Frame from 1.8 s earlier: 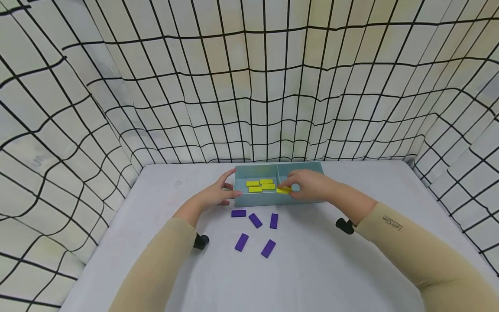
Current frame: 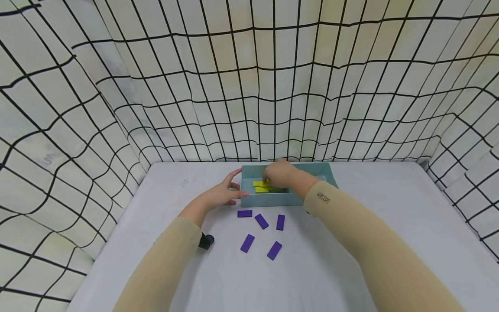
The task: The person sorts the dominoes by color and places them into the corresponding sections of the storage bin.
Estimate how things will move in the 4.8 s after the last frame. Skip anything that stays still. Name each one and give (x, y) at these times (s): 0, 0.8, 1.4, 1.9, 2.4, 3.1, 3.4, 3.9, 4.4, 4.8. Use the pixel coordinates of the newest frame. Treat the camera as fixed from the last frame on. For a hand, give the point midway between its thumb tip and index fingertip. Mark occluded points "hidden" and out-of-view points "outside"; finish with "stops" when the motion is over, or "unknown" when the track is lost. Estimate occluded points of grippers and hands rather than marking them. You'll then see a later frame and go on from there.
purple domino: (280, 222) (280, 222) (280, 222) (280, 222) (280, 222) (281, 223) (280, 224) (282, 225) (285, 215) (291, 202)
right hand: (256, 181) (257, 181) (271, 195) (279, 206) (275, 217) (272, 222) (272, 224) (273, 225) (275, 215) (280, 202)

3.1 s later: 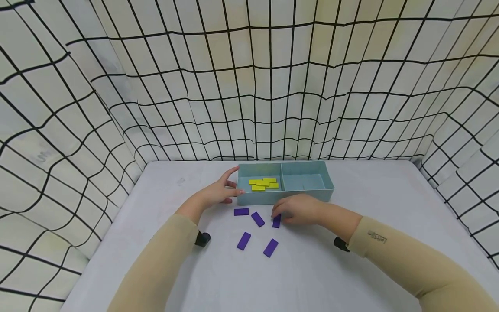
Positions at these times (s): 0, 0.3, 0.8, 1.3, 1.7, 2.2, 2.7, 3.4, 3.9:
purple domino: (277, 221) (276, 222) (278, 223) (281, 213) (287, 200) (295, 182) stops
right hand: (268, 220) (268, 222) (269, 223) (271, 213) (276, 200) (285, 183) (285, 181) (285, 183) (284, 178)

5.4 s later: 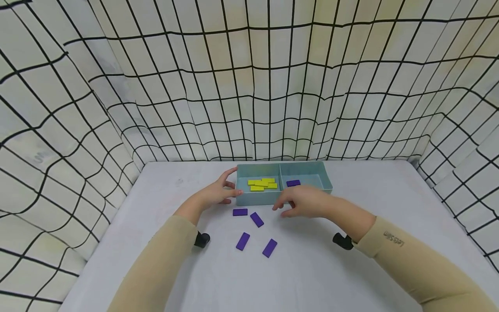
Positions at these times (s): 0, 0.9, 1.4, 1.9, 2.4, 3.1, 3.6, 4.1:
purple domino: (270, 248) (269, 248) (270, 248) (270, 234) (284, 204) (307, 178) stops
right hand: (268, 214) (259, 246) (259, 249) (259, 235) (273, 206) (295, 181) stops

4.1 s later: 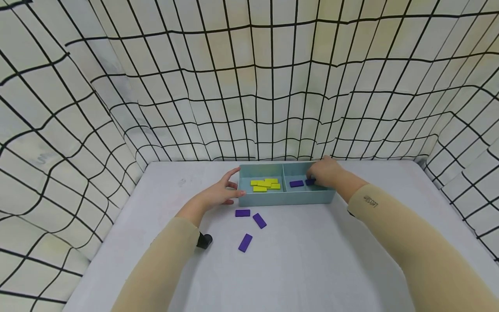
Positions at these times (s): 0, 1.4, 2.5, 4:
right hand: (301, 181) (295, 185) (258, 219) (250, 219)

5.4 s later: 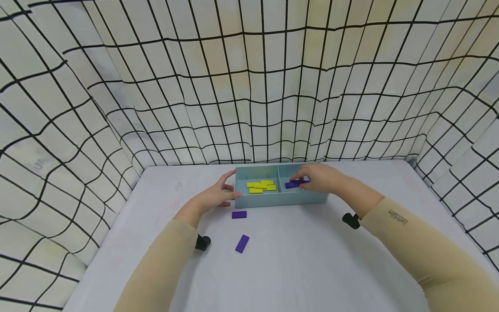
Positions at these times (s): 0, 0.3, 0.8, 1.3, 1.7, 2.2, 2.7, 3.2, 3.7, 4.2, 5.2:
purple domino: (242, 244) (242, 244) (242, 244) (242, 244) (242, 244) (242, 244) (242, 244) (242, 244) (242, 244) (242, 244) (249, 229)
right hand: (285, 185) (285, 187) (283, 190) (281, 186) (281, 182) (283, 179) (278, 185) (259, 202) (241, 225) (233, 242) (238, 231)

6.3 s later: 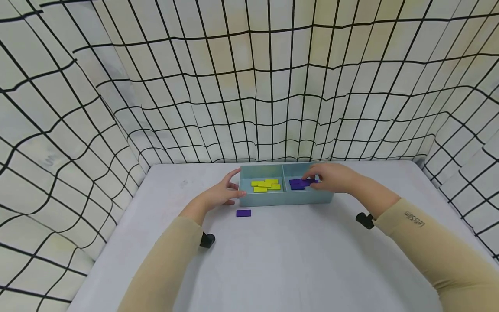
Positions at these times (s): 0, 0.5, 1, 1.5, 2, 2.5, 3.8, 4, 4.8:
right hand: (296, 184) (303, 184) (303, 185) (302, 184) (300, 183) (299, 178) (279, 195) (273, 201) (245, 216)

